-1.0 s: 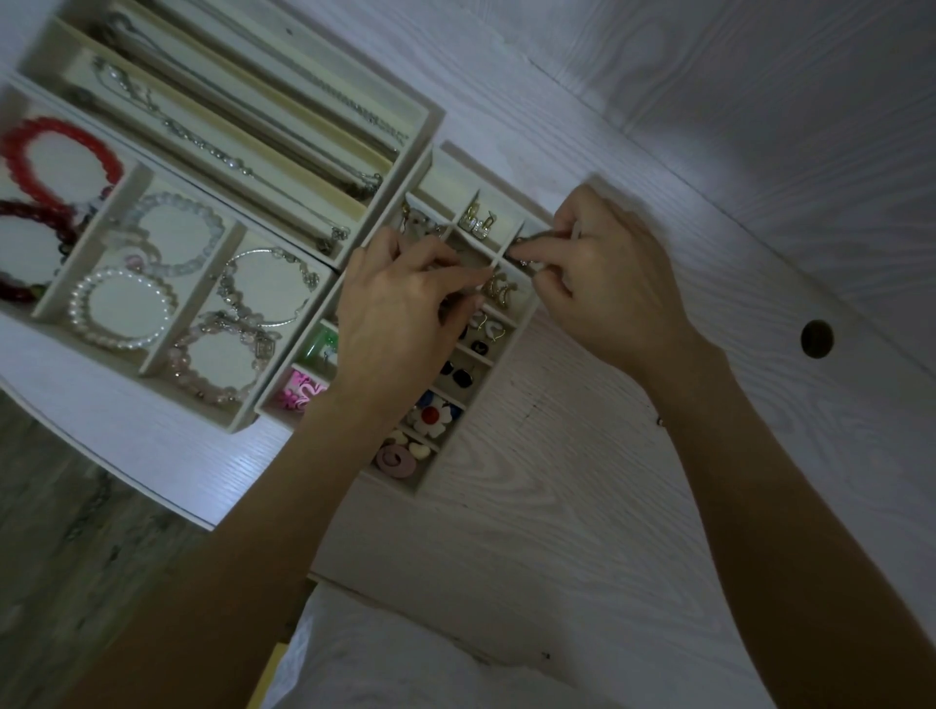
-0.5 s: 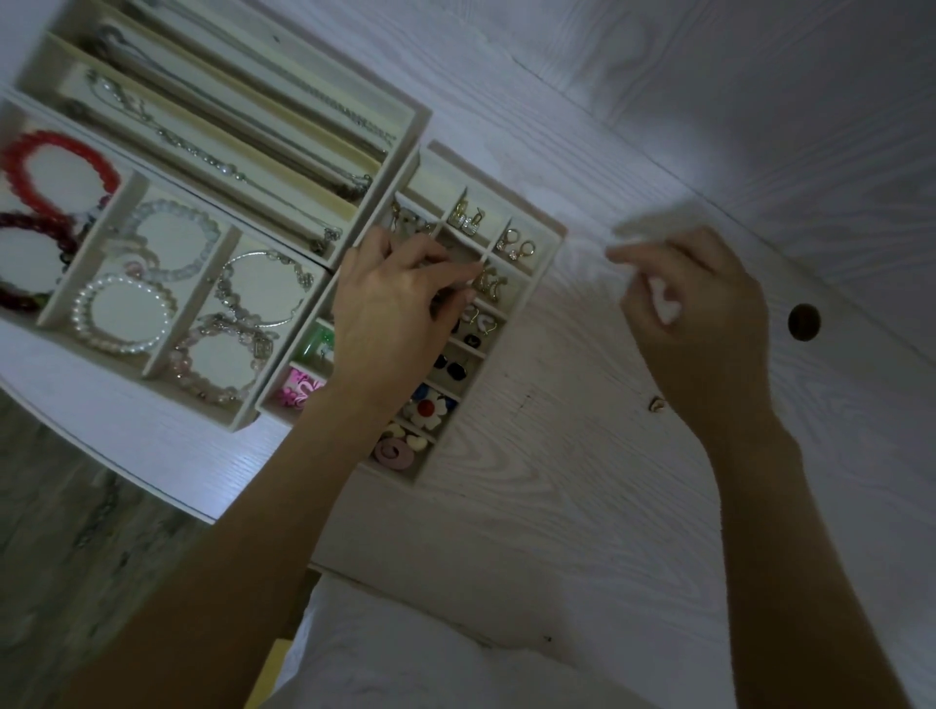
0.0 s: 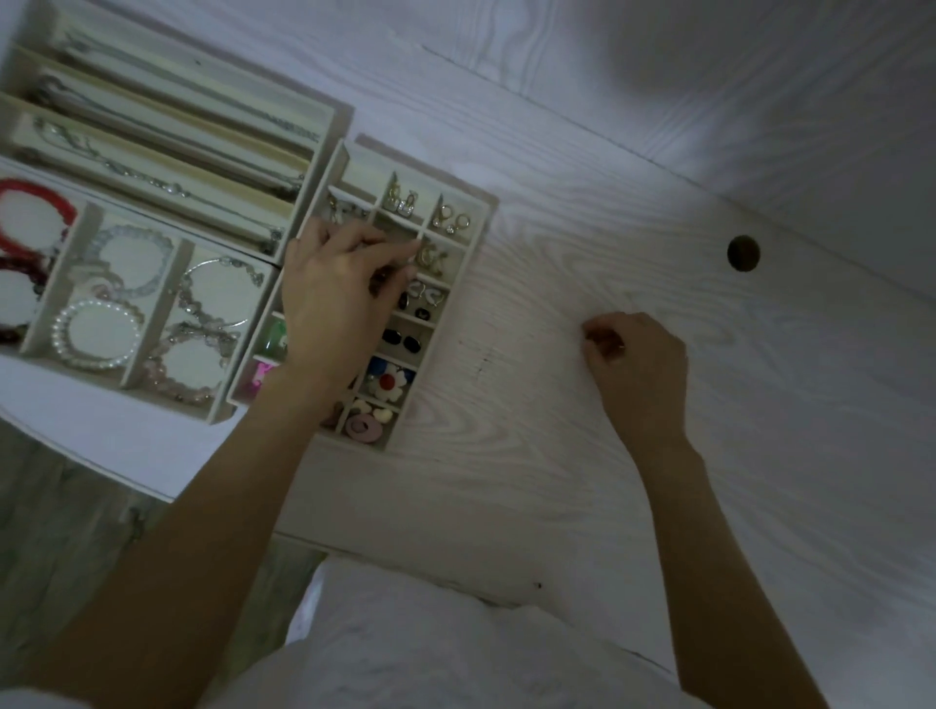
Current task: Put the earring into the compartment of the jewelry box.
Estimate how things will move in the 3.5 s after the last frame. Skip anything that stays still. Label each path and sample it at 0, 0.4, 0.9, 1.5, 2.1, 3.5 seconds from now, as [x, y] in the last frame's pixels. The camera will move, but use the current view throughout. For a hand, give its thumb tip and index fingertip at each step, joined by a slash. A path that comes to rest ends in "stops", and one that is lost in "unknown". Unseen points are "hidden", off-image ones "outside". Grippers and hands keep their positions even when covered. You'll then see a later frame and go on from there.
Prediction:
small silver earring: [589, 335] [511, 287] [386, 211] [397, 233] [393, 242] [393, 242]
left hand: [413, 262]/[409, 238] [413, 262]/[414, 237] [280, 249]/[272, 223] [289, 243]/[281, 216] stops
right hand: [587, 337]/[586, 323] [561, 309]/[555, 302] [410, 215]/[397, 205] [409, 229]/[407, 225] [411, 222]/[406, 222] [404, 227]/[404, 220]

